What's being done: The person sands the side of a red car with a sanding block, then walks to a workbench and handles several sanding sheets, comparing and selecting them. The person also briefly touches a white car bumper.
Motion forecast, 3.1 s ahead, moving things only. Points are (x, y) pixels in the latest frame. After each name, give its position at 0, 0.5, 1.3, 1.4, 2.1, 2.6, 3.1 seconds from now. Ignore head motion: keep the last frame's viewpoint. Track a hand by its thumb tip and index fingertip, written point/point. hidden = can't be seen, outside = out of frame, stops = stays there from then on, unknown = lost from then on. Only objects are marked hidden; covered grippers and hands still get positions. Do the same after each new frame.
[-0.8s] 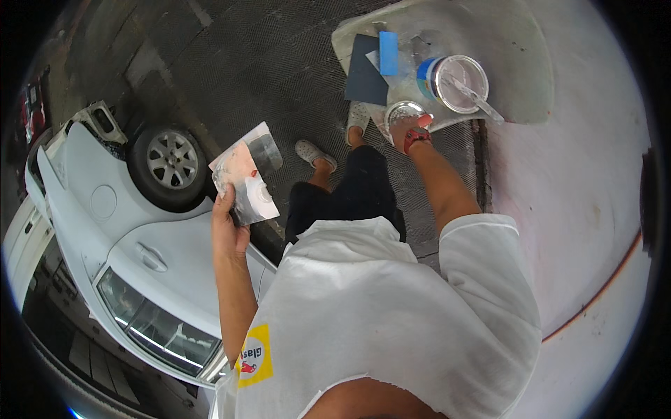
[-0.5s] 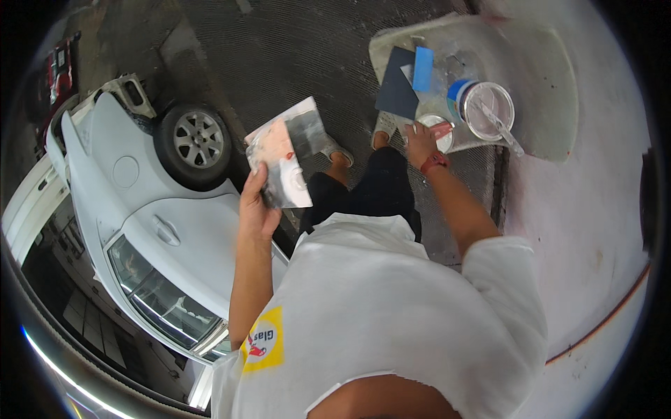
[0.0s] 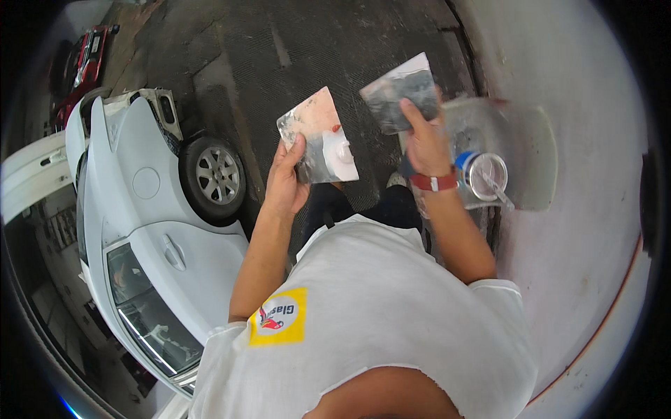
metal putty spreader with pink filler and red hardener: (319, 137) (196, 83) (157, 19) (169, 5) outside outside outside
gray metal putty spreader: (401, 94) (229, 81) (199, 5) outside outside outside outside
left hand: (297, 136)/(306, 122) (188, 88)/(189, 80) (148, 26)/(150, 24) (159, 8)/(166, 5) outside/(144, 0) (127, 0)/(128, 1) outside
right hand: (404, 101)/(405, 82) (250, 94)/(210, 100) (194, 2)/outside outside outside outside outside

